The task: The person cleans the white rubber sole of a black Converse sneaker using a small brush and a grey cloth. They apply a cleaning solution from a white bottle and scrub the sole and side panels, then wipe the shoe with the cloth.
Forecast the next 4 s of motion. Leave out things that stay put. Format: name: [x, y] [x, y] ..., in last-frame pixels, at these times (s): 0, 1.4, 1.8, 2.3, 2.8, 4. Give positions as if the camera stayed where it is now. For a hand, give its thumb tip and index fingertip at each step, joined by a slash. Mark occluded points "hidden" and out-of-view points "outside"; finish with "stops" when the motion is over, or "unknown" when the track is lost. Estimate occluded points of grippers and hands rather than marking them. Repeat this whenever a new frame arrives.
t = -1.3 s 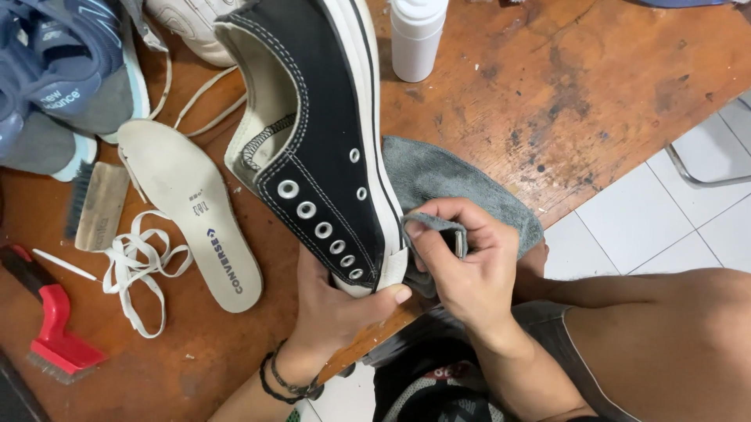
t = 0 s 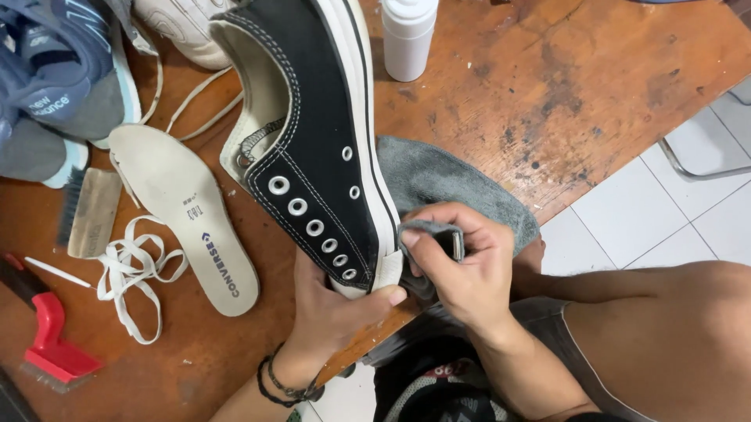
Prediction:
black Converse sneaker: [315, 135] [360, 143] [358, 148] [352, 141] [344, 137] [314, 131]
grey cloth: [452, 202] [462, 170] [460, 171] [460, 170] [458, 169] [436, 185]
white cleaning solution bottle: [407, 39] hidden hidden hidden hidden [497, 79]
left hand: [400, 284]/[362, 217] [347, 326]/[344, 241] [344, 329]/[343, 246] [343, 323]/[345, 246] [327, 313]/[351, 252] [323, 307]/[340, 257]
right hand: [406, 231]/[408, 231] [477, 139]/[479, 138] [477, 143]/[477, 142] [479, 144]/[480, 142] [522, 149]/[497, 141] [514, 89]/[568, 13]

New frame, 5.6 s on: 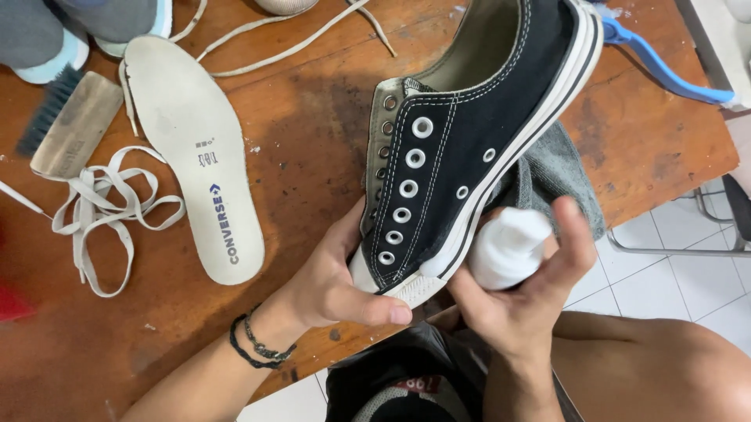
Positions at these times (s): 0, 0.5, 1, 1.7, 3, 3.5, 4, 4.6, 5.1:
black Converse sneaker: [475, 141] [427, 114] [417, 111] [413, 113] [435, 137] [466, 157] [442, 142] [435, 143] [432, 150]
grey cloth: [549, 185] [549, 185] [549, 185] [540, 213] [543, 202] [514, 252] [545, 223] [547, 209] [552, 221]
white cleaning solution bottle: [508, 249] [560, 14] [525, 44] stops
left hand: [406, 311]/[422, 199] [398, 293]/[413, 211] [398, 288]/[409, 201] [424, 287]/[394, 188] [433, 304]/[414, 203] [440, 325]/[434, 208] [435, 309]/[410, 206] [450, 304]/[403, 201] [459, 303]/[414, 212]
right hand: [457, 253]/[566, 206] [501, 49]/[559, 8] [526, 90]/[586, 50] [503, 277]/[504, 268] [449, 270]/[469, 252] [482, 229]/[510, 213] [447, 275]/[487, 265] [473, 232]/[494, 244] [475, 259]/[492, 268]

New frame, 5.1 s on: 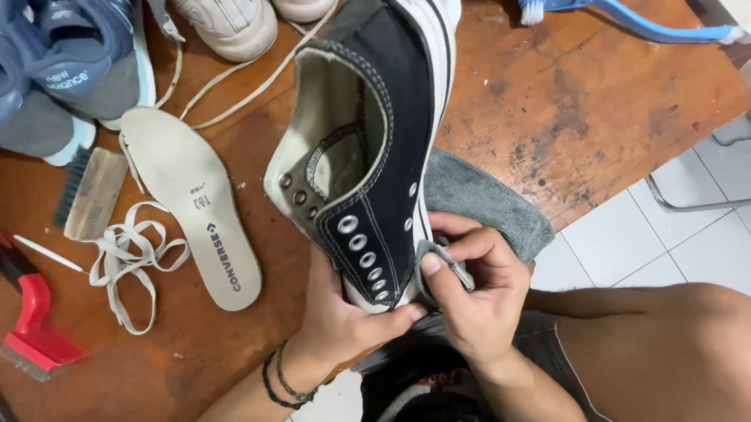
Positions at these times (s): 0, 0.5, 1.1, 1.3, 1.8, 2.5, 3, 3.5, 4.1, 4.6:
black Converse sneaker: [370, 158] [348, 160] [319, 168] [306, 171] [313, 175] [326, 179] [324, 182] [323, 190] [336, 192] [334, 189]
grey cloth: [481, 209] [475, 206] [458, 212] [453, 212] [447, 213] [457, 211] [455, 211] stops
left hand: [418, 299]/[367, 219] [417, 294]/[373, 246] [377, 315]/[339, 226] [355, 286]/[369, 249] [349, 279]/[296, 218] [355, 276]/[263, 222] [361, 283]/[301, 227] [365, 292]/[300, 233] [368, 295]/[286, 241] [368, 296]/[327, 240]
right hand: [428, 255]/[447, 261] [421, 252]/[440, 260] [386, 257]/[409, 268] [377, 266]/[398, 275] [380, 282]/[402, 289] [383, 238]/[402, 253] [381, 272]/[404, 284] [393, 253]/[419, 270] [393, 268]/[419, 284] [398, 251]/[424, 273]

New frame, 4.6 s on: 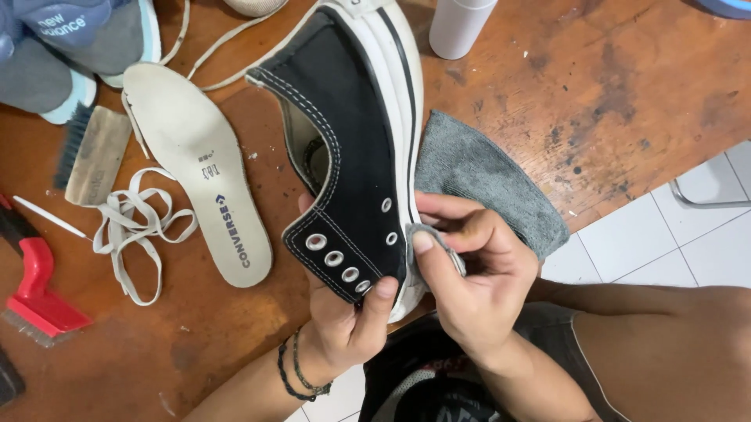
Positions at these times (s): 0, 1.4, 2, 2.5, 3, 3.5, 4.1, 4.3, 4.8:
black Converse sneaker: [354, 164] [351, 154] [383, 164] [367, 162] [371, 164] [366, 163] [375, 164] stops
grey cloth: [487, 190] [471, 198] [490, 210] [491, 207] [492, 203] [492, 209] [493, 215] [492, 214] [488, 208]
left hand: [386, 281]/[344, 219] [366, 257]/[342, 194] [389, 285]/[311, 212] [387, 284]/[357, 225] [391, 288]/[373, 236] [392, 282]/[336, 216] [390, 283]/[377, 231] stops
right hand: [424, 236]/[452, 262] [464, 252]/[476, 247] [430, 275]/[445, 270] [425, 253]/[434, 248] [432, 245]/[440, 240] [497, 260]/[476, 245] [494, 281]/[488, 273] [478, 282]/[481, 302] [466, 266]/[452, 254]

